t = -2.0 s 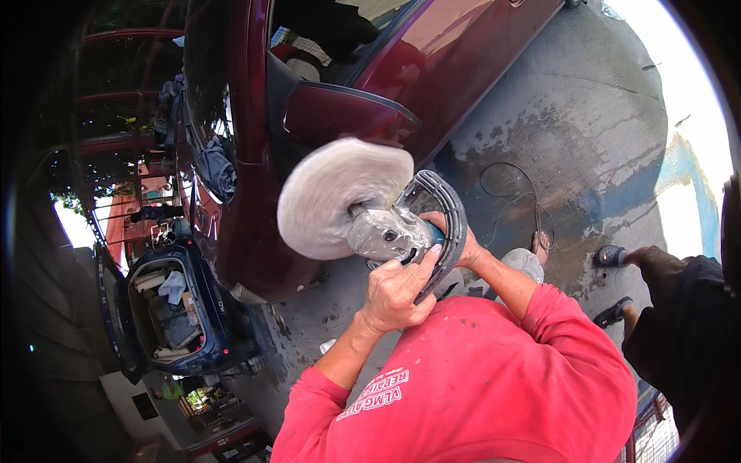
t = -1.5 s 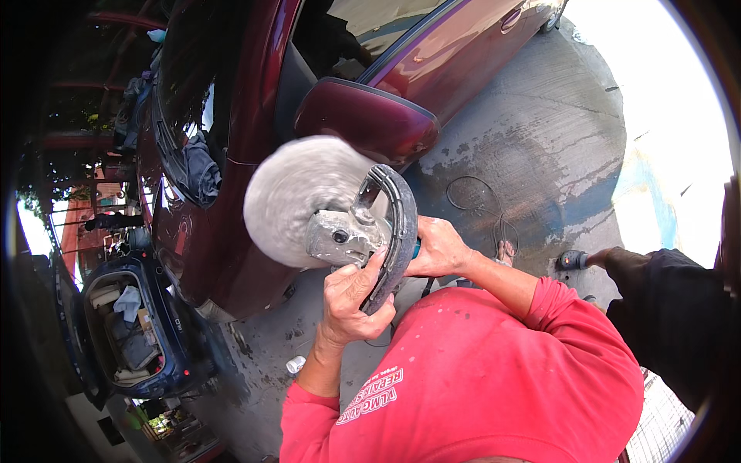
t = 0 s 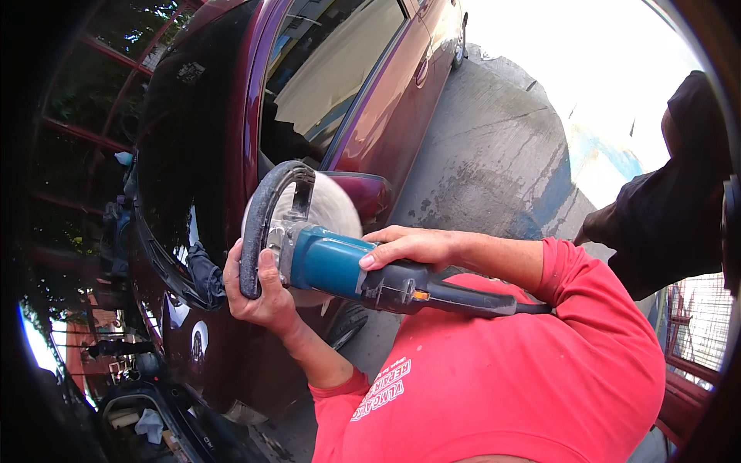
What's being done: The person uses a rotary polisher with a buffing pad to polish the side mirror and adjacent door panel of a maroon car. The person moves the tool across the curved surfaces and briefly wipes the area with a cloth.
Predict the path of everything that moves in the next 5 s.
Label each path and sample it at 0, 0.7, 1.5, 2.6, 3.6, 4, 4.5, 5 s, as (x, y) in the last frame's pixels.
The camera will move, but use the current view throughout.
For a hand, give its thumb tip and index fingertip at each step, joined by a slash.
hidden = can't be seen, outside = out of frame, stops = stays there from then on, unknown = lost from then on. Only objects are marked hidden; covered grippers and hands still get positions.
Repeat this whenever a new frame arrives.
teal rotary polisher with wool pad: (318, 259) (335, 228) (334, 239) (314, 251) (393, 225) (346, 255) (353, 248) (309, 276)
left hand: (263, 249)/(238, 242) (296, 205)/(268, 192) (292, 230)/(259, 212) (258, 240)/(239, 230) (416, 236)/(387, 212) (354, 269)/(323, 252) (366, 283)/(341, 257) (292, 283)/(264, 264)
right hand: (366, 261)/(352, 262) (391, 231)/(376, 244) (383, 238)/(366, 249) (355, 246)/(353, 266) (466, 245)/(437, 256) (414, 271)/(390, 268) (427, 291)/(407, 280) (360, 294)/(357, 288)

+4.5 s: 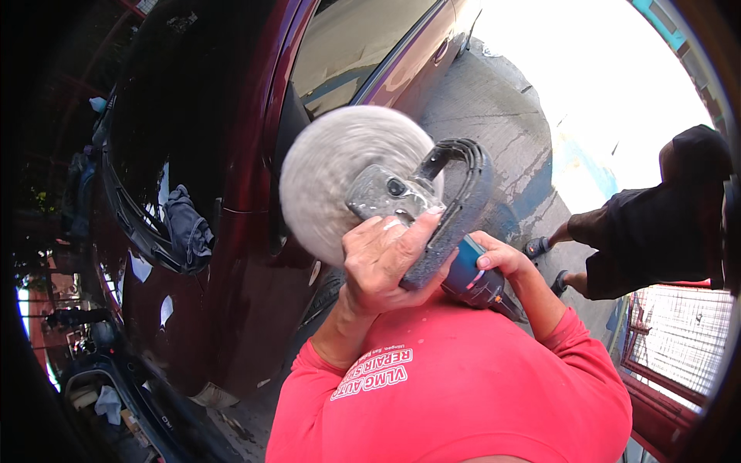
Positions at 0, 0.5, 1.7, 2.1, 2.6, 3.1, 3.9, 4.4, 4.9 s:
teal rotary polisher with wool pad: (408, 208) (351, 237) (368, 189) (458, 190) (346, 213) (411, 223) (422, 237) (350, 248) (416, 243)
left hand: (440, 246)/(432, 210) (343, 241)/(314, 212) (323, 148)/(294, 120) (468, 188)/(448, 148) (301, 194)/(268, 171) (440, 247)/(415, 220) (462, 277)/(449, 271) (369, 273)/(362, 276) (444, 275)/(436, 273)
right hand: (477, 263)/(440, 253) (406, 263)/(385, 258) (422, 201)/(388, 206) (517, 218)/(461, 217) (393, 225)/(367, 232) (472, 258)/(427, 240) (473, 268)/(447, 230) (400, 267)/(378, 236) (464, 266)/(441, 234)

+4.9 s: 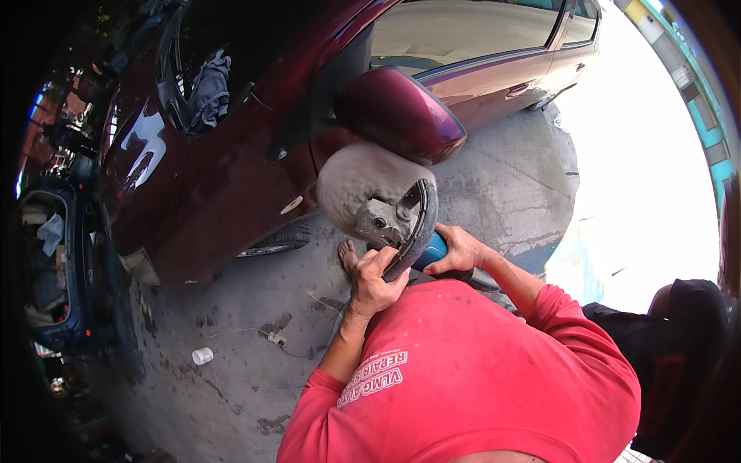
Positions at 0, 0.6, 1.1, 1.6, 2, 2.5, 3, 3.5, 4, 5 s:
teal rotary polisher with wool pad: (396, 223) (378, 219) (420, 218) (382, 224) (364, 210) (351, 193) (448, 173) (376, 122) (411, 131) (401, 170)
left hand: (404, 266)/(398, 258) (410, 264)/(406, 251) (461, 270)/(458, 253) (418, 269)/(413, 249) (393, 268)/(390, 249) (341, 230)/(339, 205) (454, 190)/(441, 130) (339, 67)/(322, 61) (393, 75)/(375, 55) (386, 158)/(353, 123)
right hand: (427, 271)/(422, 232) (399, 260)/(410, 212) (437, 252)/(429, 216) (408, 262)/(404, 224) (387, 261)/(389, 211) (388, 255)/(372, 210) (483, 235)/(442, 202) (430, 163)/(381, 147) (467, 189)/(410, 154) (443, 215)/(395, 197)

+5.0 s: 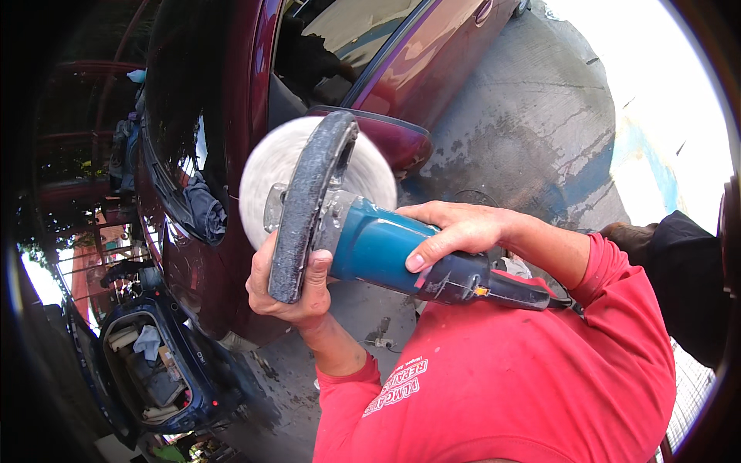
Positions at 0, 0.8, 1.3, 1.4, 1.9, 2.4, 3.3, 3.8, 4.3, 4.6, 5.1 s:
teal rotary polisher with wool pad: (359, 235) (333, 241) (331, 239) (328, 244) (366, 257) (351, 253) (362, 231) (295, 200) (367, 213) (405, 230) (444, 237)
left hand: (331, 246)/(288, 229) (312, 246)/(278, 243) (320, 257)/(289, 254) (308, 260)/(284, 260) (359, 304)/(335, 274) (336, 282)/(324, 275) (344, 252)/(309, 249) (226, 172)/(221, 188) (309, 188)/(284, 200) (374, 217)/(335, 226) (511, 260)/(494, 264)
right hand: (415, 266)/(385, 238) (377, 262)/(366, 238) (380, 276)/(368, 236) (370, 278)/(365, 240) (412, 298)/(413, 250) (395, 284)/(399, 238) (416, 274)/(400, 225) (406, 299)/(381, 209) (475, 321)/(448, 225) (495, 317)/(469, 229) (520, 288)/(510, 269)

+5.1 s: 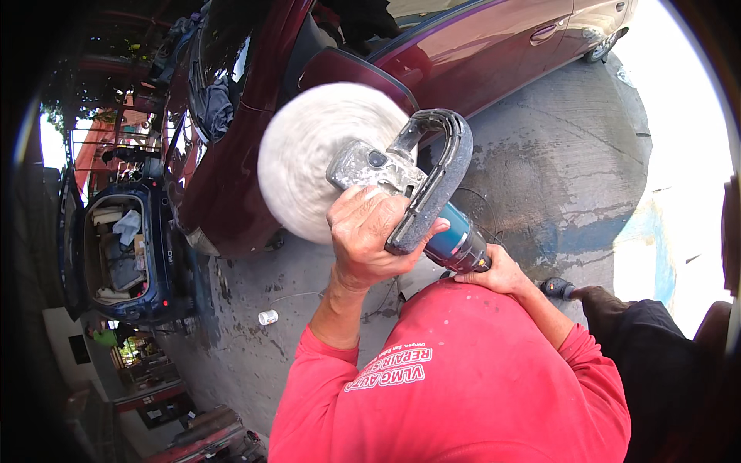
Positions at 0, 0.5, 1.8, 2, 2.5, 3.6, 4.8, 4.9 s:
teal rotary polisher with wool pad: (394, 189) (345, 223) (436, 235) (458, 272) (510, 290) (563, 295) (553, 286) (544, 277)
gray wiping cloth: (215, 108) (215, 108) (215, 108) (215, 108) (243, 104) (397, 80) (385, 79) (354, 75)
left hand: (435, 221)/(410, 211) (347, 220)/(326, 220) (200, 135)/(179, 117) (231, 99)/(216, 85) (225, 98)/(221, 78) (403, 95)/(384, 77) (371, 87)/(359, 67) (338, 65)/(330, 51)
right hand: (458, 280)/(458, 260) (433, 280)/(447, 261) (430, 301)/(450, 236) (420, 330)/(466, 283) (466, 347)/(504, 307) (529, 357)/(553, 318) (513, 345)/(540, 310) (505, 339)/(532, 306)

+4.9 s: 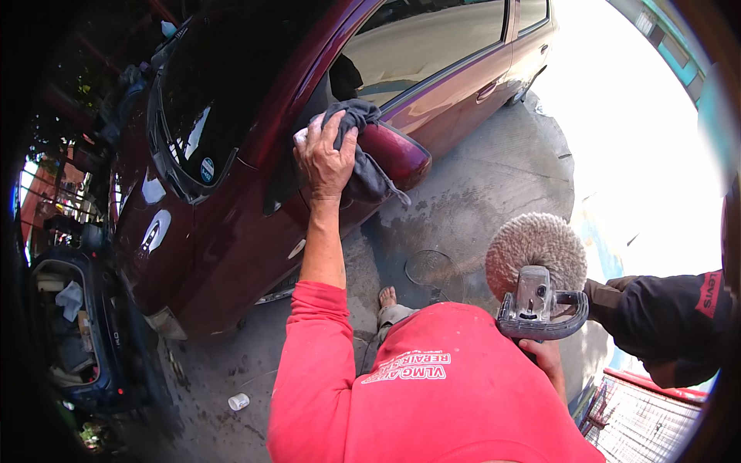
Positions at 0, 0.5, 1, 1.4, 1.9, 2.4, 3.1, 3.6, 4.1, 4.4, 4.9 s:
teal rotary polisher with wool pad: (534, 289) (494, 271) (491, 282) (441, 254) (364, 243) (359, 214) (398, 205) (408, 212) (379, 208) (353, 197) (379, 210)
gray wiping cloth: (357, 141) (380, 173) (199, 191) stops
left hand: (356, 130)/(346, 115) (363, 175)/(363, 150) (280, 240)/(265, 190) (458, 304)/(446, 296) (347, 236)/(319, 243) (340, 203)/(312, 205) (399, 189)/(367, 191) (381, 187)/(358, 186) (352, 182)/(331, 186) (326, 167)/(308, 174) (361, 179)/(340, 188)
right hand: (521, 346)/(529, 315) (485, 330)/(503, 295) (480, 347)/(489, 310) (471, 307)/(451, 274) (435, 326)/(438, 290) (441, 309)/(445, 288) (458, 313)/(461, 295) (462, 314)/(460, 296) (438, 314)/(439, 295) (425, 305)/(426, 286) (447, 313)/(447, 296)

